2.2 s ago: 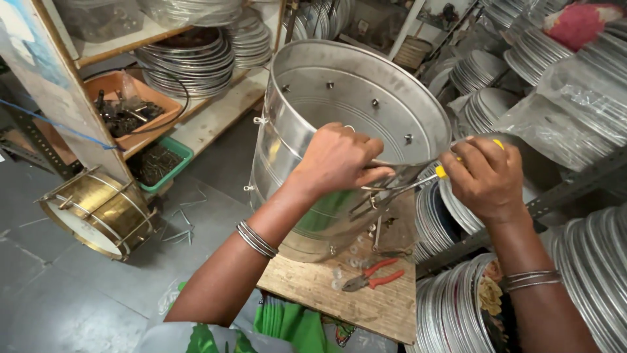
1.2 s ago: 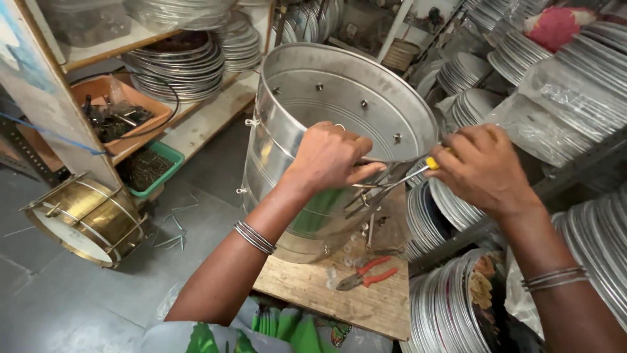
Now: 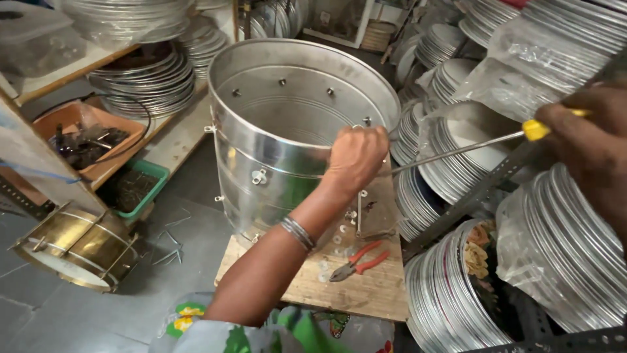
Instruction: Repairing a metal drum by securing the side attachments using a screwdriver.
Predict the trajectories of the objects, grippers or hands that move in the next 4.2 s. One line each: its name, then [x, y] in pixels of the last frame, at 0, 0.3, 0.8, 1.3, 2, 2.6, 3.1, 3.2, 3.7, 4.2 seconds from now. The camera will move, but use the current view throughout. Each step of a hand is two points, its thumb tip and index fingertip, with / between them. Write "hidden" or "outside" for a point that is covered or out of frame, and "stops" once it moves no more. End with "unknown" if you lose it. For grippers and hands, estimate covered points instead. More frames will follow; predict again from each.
yellow-handled screwdriver: [519, 134] [534, 140] [460, 142] [449, 136] [397, 176] [299, 237] [346, 278] [348, 272] [331, 253] [330, 245]
left hand: [375, 140]/[370, 144] [361, 149]/[329, 143] [334, 142]/[302, 142] [334, 142]/[300, 145] [335, 145]/[301, 145] [343, 150]/[311, 141] [349, 129]/[320, 130] [358, 129]/[337, 127] [366, 120]/[355, 117] [355, 132]/[349, 129]
right hand: [542, 133]/[544, 116] [551, 144]/[555, 127] [486, 141]/[478, 132] [470, 131]/[466, 128] [399, 187]/[400, 174] [292, 243]/[276, 254] [346, 291]/[347, 287] [348, 279]/[352, 271] [340, 259]/[337, 246] [357, 173]/[377, 144]

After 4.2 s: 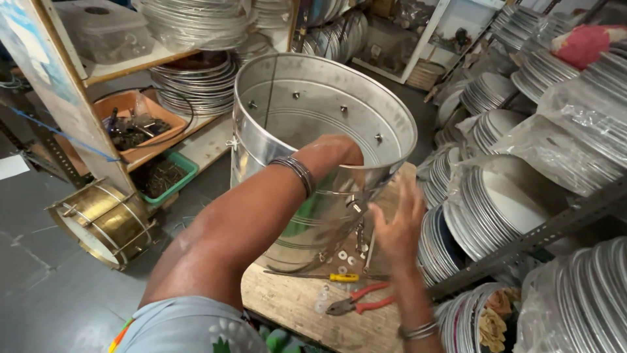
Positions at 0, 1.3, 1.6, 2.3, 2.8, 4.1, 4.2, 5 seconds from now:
large steel drum shell: [318, 159] [363, 251] [355, 253] [306, 224] [309, 198] [310, 194] [310, 194] [293, 199]
left hand: [373, 166]/[367, 161] outside outside outside [254, 299]/[246, 292] [310, 268]/[312, 264] [310, 267]/[311, 263] [295, 274]/[293, 272]

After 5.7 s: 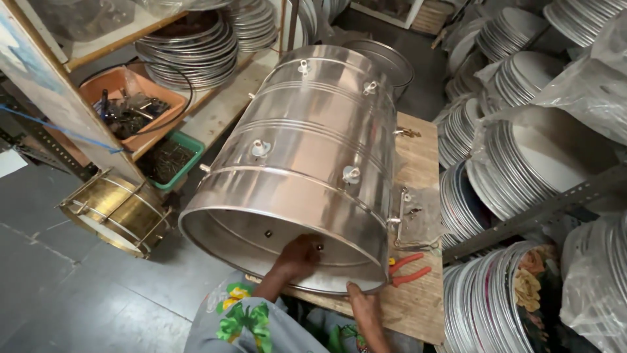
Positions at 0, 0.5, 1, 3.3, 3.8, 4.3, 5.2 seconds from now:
large steel drum shell: [302, 169] [307, 172] [305, 172] [309, 179] [284, 164] [295, 186] [333, 186]
left hand: [314, 256]/[319, 243] [322, 249]/[315, 246] [316, 254]/[321, 242] [311, 252]/[311, 253] [295, 257]/[294, 258] [229, 248]/[230, 250] [321, 254]/[320, 254]

